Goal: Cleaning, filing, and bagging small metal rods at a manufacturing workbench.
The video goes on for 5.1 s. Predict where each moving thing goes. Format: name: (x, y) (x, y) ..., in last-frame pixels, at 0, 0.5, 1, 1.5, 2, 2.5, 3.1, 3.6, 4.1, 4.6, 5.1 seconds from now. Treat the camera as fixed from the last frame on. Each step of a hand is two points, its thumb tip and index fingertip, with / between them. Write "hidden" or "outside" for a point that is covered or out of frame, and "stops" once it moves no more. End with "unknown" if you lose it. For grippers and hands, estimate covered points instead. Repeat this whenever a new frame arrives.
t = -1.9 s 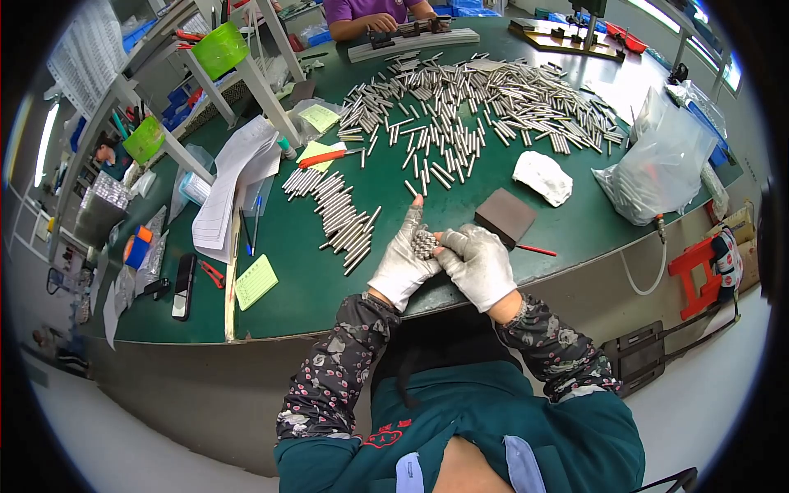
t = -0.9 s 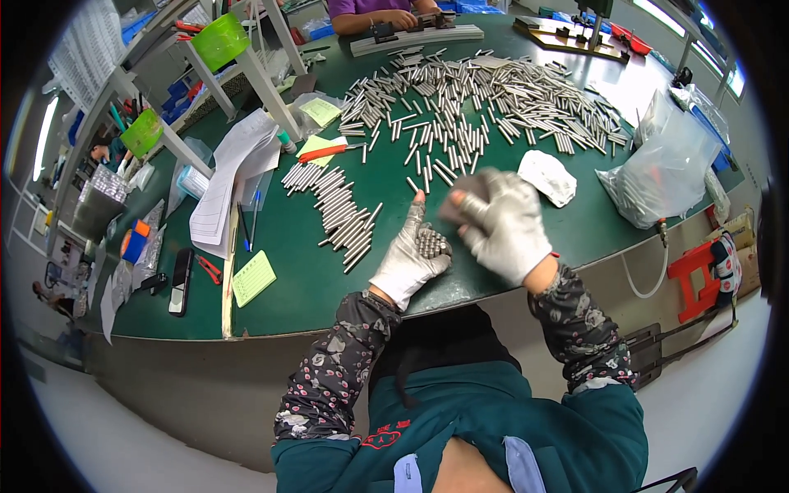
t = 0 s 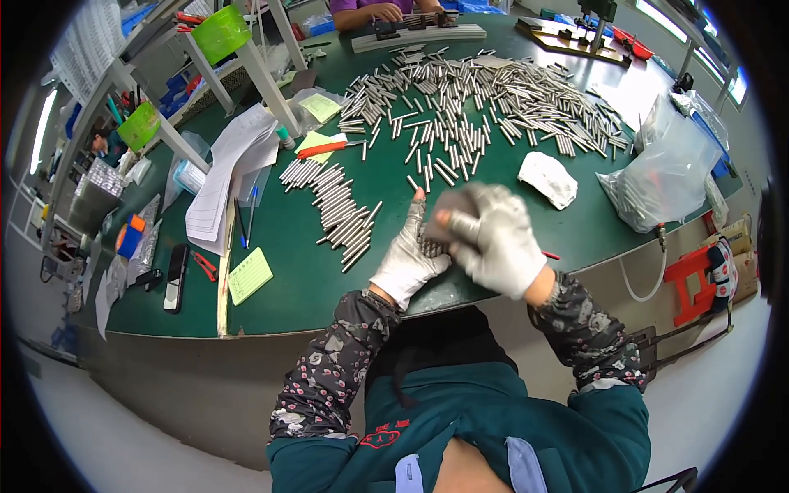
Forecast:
bundle of small metal rods: (428, 245) (433, 244) (432, 243) (431, 244) (431, 244) (430, 248) (432, 247) (430, 249) (434, 250) (423, 251) (410, 256)
brown sanding block: (454, 216) (473, 199) (477, 194) (485, 189) (488, 193) (486, 200) (483, 207) (453, 213) (507, 208) stops
left hand: (450, 259)/(419, 190) (450, 262)/(420, 196) (454, 263)/(422, 192) (450, 262)/(420, 193) (452, 265)/(423, 194) (447, 265)/(426, 193) (451, 268)/(423, 194) (455, 264)/(410, 188) (447, 270)/(426, 192) (443, 262)/(420, 203) (420, 270)/(415, 220)

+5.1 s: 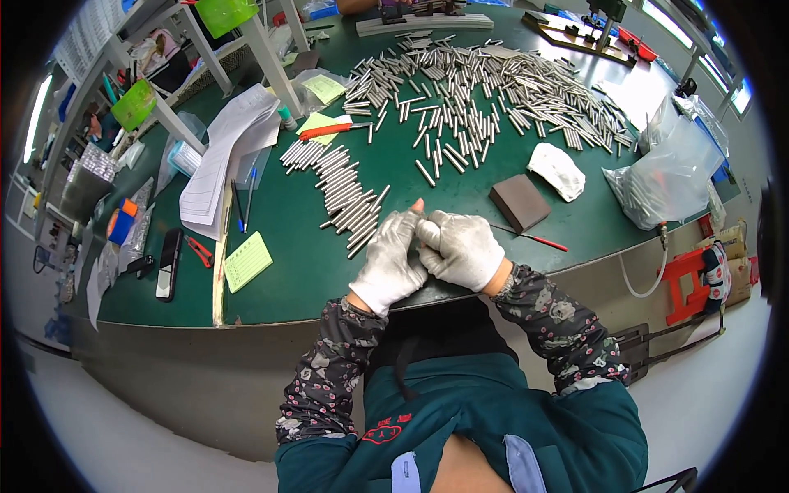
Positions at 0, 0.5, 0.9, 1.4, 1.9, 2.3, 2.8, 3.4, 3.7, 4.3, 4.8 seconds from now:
bundle of small metal rods: (417, 243) (449, 284) (471, 313) (493, 343) (483, 335) (474, 312) (460, 276) (435, 221) (441, 226) stops
brown sanding block: (519, 202) (519, 202) (519, 202) (519, 202) (519, 202) (519, 202) (519, 202) (516, 198) (513, 198) (463, 231) (511, 197)
left hand: (426, 258)/(423, 206) (401, 244)/(396, 193) (402, 240)/(396, 195) (383, 231)/(378, 186) (375, 232)/(372, 189) (393, 235)/(393, 192) (463, 279)/(471, 198) (462, 244)/(450, 214) (462, 246)/(451, 210) (463, 237)/(450, 203) (461, 248)/(451, 210)
right hand: (426, 249)/(429, 236) (456, 242)/(455, 235) (474, 233)/(474, 228) (493, 320)/(490, 324) (484, 320)/(481, 326) (485, 268)/(491, 269) (452, 246)/(455, 236) (498, 218)/(517, 179) (503, 225)/(508, 189) (485, 249)/(475, 209) (508, 220)/(509, 189)

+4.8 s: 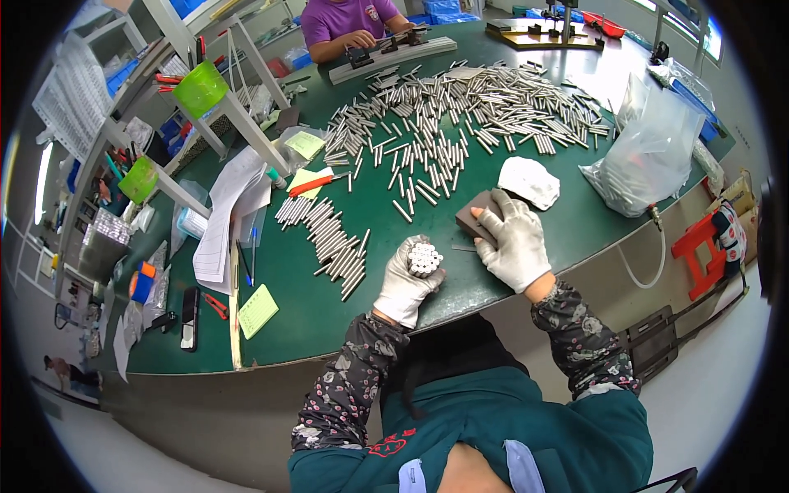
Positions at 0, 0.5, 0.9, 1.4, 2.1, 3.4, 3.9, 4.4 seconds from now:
brown sanding block: (485, 218) (487, 224) (487, 224) (457, 238) (506, 214) (512, 213) (523, 197) (511, 196)
white cloth: (529, 182) (529, 182) (529, 182) (529, 182) (529, 182) (529, 182) (522, 172) (400, 247)
right hand: (485, 240)/(481, 211) (484, 246)/(481, 217) (483, 247)/(481, 217) (468, 270)/(458, 233) (502, 235)/(507, 207) (468, 260)/(451, 249) (524, 183)/(529, 177) (418, 249)/(421, 244)

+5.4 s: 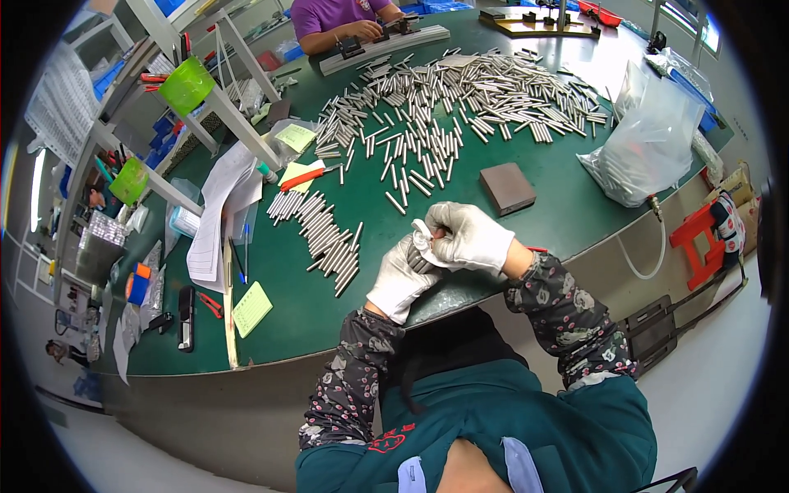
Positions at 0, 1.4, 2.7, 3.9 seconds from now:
white cloth: (427, 244) (476, 245) (437, 263) (532, 182)
right hand: (433, 243)/(436, 234) (460, 231)/(473, 224) (428, 247)/(429, 238) (527, 171)/(529, 166)

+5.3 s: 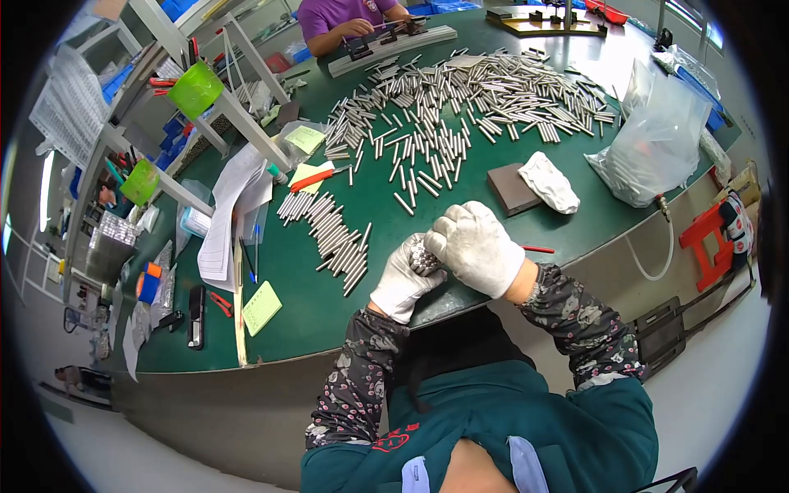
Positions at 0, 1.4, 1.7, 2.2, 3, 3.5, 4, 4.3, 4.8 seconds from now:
bundle of small metal rods: (423, 258) (407, 249) (408, 248) (415, 257) (411, 258) (409, 257) (412, 257) (414, 260) (423, 260)
red-handled metal file: (530, 249) (482, 232) (441, 232) (415, 242) (420, 242) (435, 223) (436, 221) (412, 218) (437, 224)
left hand: (445, 278)/(439, 240) (431, 273)/(422, 239) (434, 270)/(423, 243) (438, 282)/(432, 247) (433, 287)/(429, 250) (431, 290)/(428, 252) (428, 291)/(428, 253) (433, 290)/(430, 256) (443, 289)/(436, 249)
right hand: (443, 253)/(438, 243) (501, 237)/(503, 235) (459, 237)/(460, 230) (433, 236)/(435, 228) (443, 234)/(442, 224) (446, 226)/(445, 216) (441, 225)/(441, 221) (410, 237)/(423, 236) (449, 230)/(451, 222)

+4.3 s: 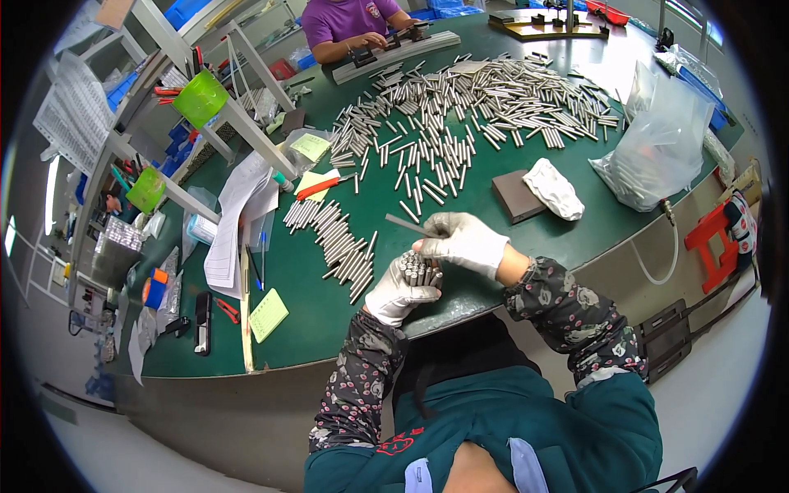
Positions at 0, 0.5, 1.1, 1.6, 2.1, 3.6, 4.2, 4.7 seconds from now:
bundle of small metal rods: (419, 269) (428, 268) (430, 270) (431, 272) (433, 275) (450, 285) (447, 286) (445, 281)
red-handled metal file: (417, 228) (442, 232) (467, 225) (464, 251) (448, 255) (475, 277) (467, 277) (472, 272)
left hand: (438, 298)/(435, 264) (448, 297)/(441, 257) (451, 295)/(441, 254) (449, 291)/(441, 256) (448, 293)/(441, 258) (450, 284)/(454, 262) stops
right hand: (415, 246)/(428, 244) (453, 238)/(455, 231) (476, 233)/(481, 230) (481, 248)/(481, 243) (461, 261)/(461, 256) (493, 277)/(490, 270) (485, 280)/(481, 274) (479, 280)/(478, 275)

